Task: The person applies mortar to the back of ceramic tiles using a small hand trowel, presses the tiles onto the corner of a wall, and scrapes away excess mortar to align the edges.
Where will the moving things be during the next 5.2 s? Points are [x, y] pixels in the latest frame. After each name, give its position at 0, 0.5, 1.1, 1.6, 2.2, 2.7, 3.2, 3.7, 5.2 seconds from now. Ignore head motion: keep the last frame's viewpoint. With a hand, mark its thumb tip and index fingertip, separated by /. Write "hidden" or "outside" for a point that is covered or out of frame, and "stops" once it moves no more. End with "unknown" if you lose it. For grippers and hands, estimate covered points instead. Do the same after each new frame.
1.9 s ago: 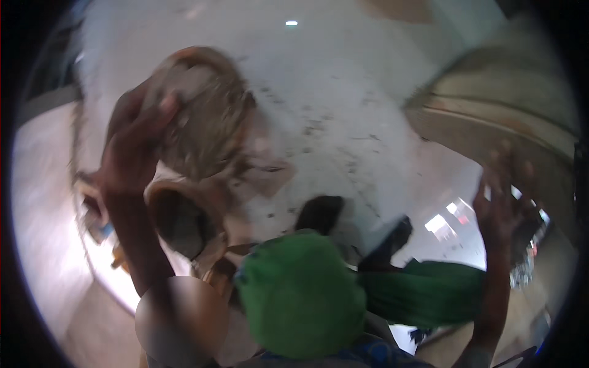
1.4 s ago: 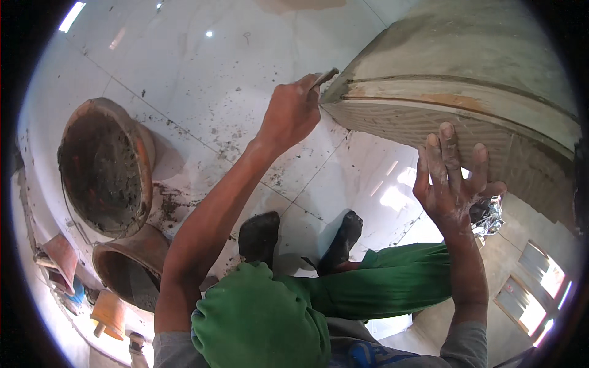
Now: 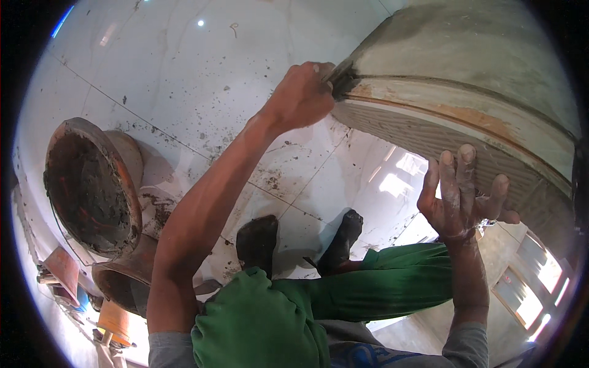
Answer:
small metal hand trowel: [341, 71] [322, 70] [354, 78] [305, 63] [340, 67] [323, 52] [341, 78] [347, 88] [333, 144]
left hand: [327, 85]/[330, 86] [308, 83]/[312, 80] [338, 103]/[341, 95] [299, 72]/[296, 79] [329, 84]/[324, 81] [312, 62]/[312, 63] [328, 89]/[333, 80] [335, 117]/[342, 80] [322, 146]/[333, 147]

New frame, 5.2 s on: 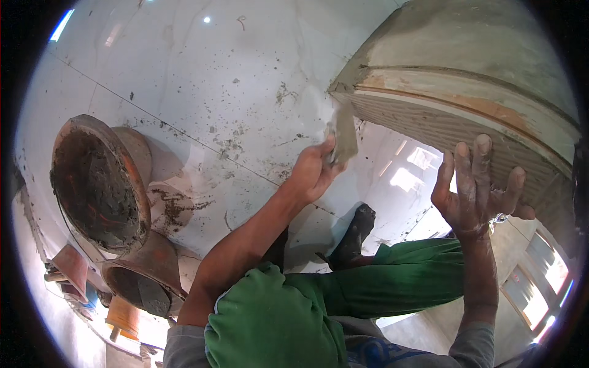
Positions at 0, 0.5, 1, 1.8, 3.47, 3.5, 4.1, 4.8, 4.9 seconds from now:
small metal hand trowel: [343, 136] [303, 86] [339, 80] [319, 66] [344, 40] [339, 41] [347, 32] [355, 25] [360, 30]
left hand: [332, 138]/[343, 139] [295, 77]/[287, 79] [328, 78]/[322, 80] [311, 63]/[308, 66] [330, 53]/[328, 54] [330, 52]/[327, 53] [342, 43]/[336, 48] [349, 36]/[345, 34] [348, 36]/[344, 35]

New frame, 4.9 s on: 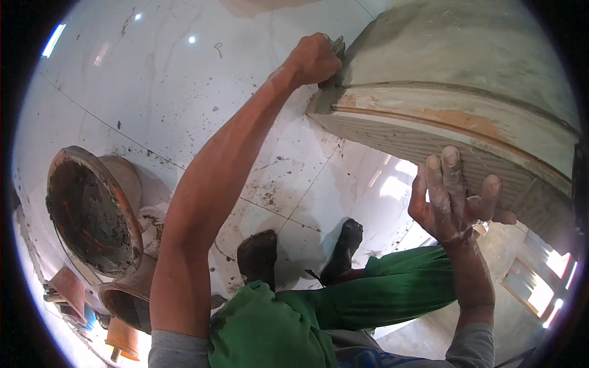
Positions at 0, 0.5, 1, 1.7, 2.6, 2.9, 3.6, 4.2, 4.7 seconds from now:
small metal hand trowel: [338, 50] [327, 86] [338, 104] [312, 79] [250, 172] [337, 198] [381, 172] [383, 168] [375, 167]
long ceramic tile with ribbed back: [433, 144] [436, 146] [437, 146] [437, 146] [454, 150] [457, 147] [460, 154] [458, 145] [461, 157]
left hand: [326, 57]/[323, 55] [318, 98]/[318, 94] [320, 130]/[331, 102] [301, 91]/[307, 86] [229, 176]/[240, 155] [327, 193]/[331, 179] [370, 171]/[360, 146] [375, 171]/[367, 144] [365, 167]/[363, 144]
right hand: [433, 166]/[429, 164] [429, 171]/[428, 162] [426, 168]/[424, 156] [428, 166]/[426, 160] [429, 165]/[430, 151] [432, 172]/[437, 157] [442, 171]/[445, 158] unknown

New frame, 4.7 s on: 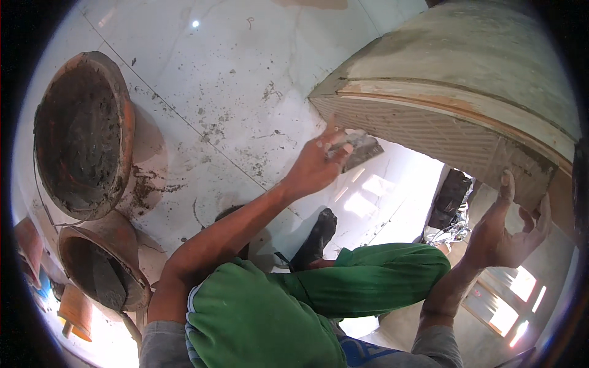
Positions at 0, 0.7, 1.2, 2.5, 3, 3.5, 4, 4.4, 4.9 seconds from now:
small metal hand trowel: [360, 150] [339, 136] [339, 137] [345, 178] [335, 200] [274, 187] [263, 184] [263, 177] [267, 167]
long ceramic tile with ribbed back: [440, 138] [438, 138] [436, 139] [450, 194] [443, 221] [479, 185] [454, 165] [419, 152] [397, 145]
left hand: [352, 147]/[350, 130] [333, 132]/[332, 119] [333, 130]/[336, 119] [332, 170]/[334, 145] [328, 197]/[332, 186] [260, 179]/[266, 173] [250, 178]/[256, 172] [249, 169]/[256, 165] [254, 161]/[262, 154]

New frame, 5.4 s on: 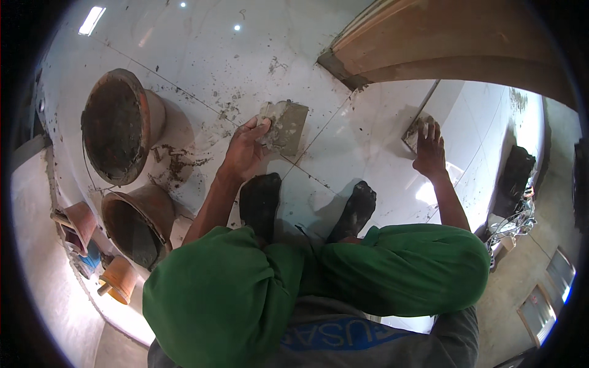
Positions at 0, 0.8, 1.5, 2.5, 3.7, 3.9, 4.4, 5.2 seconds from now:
small metal hand trowel: [285, 127] [284, 84] [305, 69] [312, 68] [101, 133] [105, 140] [108, 123] [287, 95]
long ceramic tile with ribbed back: [434, 112] [423, 116] [418, 126] stops
left hand: [267, 121]/[277, 116] [269, 79]/[278, 76] [296, 66]/[297, 61] [305, 65]/[306, 59] [93, 153]/[94, 130] [99, 147]/[96, 134] [109, 131]/[102, 115] [273, 90]/[281, 84]
right hand: [426, 156]/[424, 120] [420, 164]/[425, 125] [381, 205]/[413, 170] [381, 204]/[413, 169] [385, 203]/[412, 169] [384, 203]/[411, 168] [379, 201]/[409, 169] [382, 206]/[415, 169]

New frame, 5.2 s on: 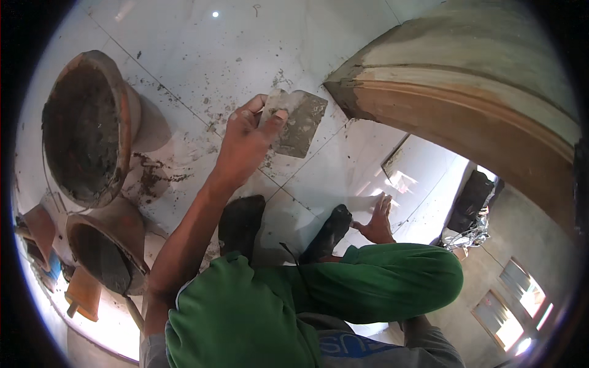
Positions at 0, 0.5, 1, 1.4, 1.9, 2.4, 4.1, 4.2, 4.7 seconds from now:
small metal hand trowel: [296, 122] [307, 108] [315, 104] [317, 102] [320, 99] [324, 94] [329, 87] [334, 86] [254, 124]
left hand: [283, 114]/[290, 108] [303, 107]/[302, 102] [313, 103]/[310, 102] [315, 101]/[312, 100] [317, 99]/[314, 98] [318, 97]/[316, 95] [320, 90]/[318, 86] [324, 89]/[322, 85] [245, 110]/[249, 106]

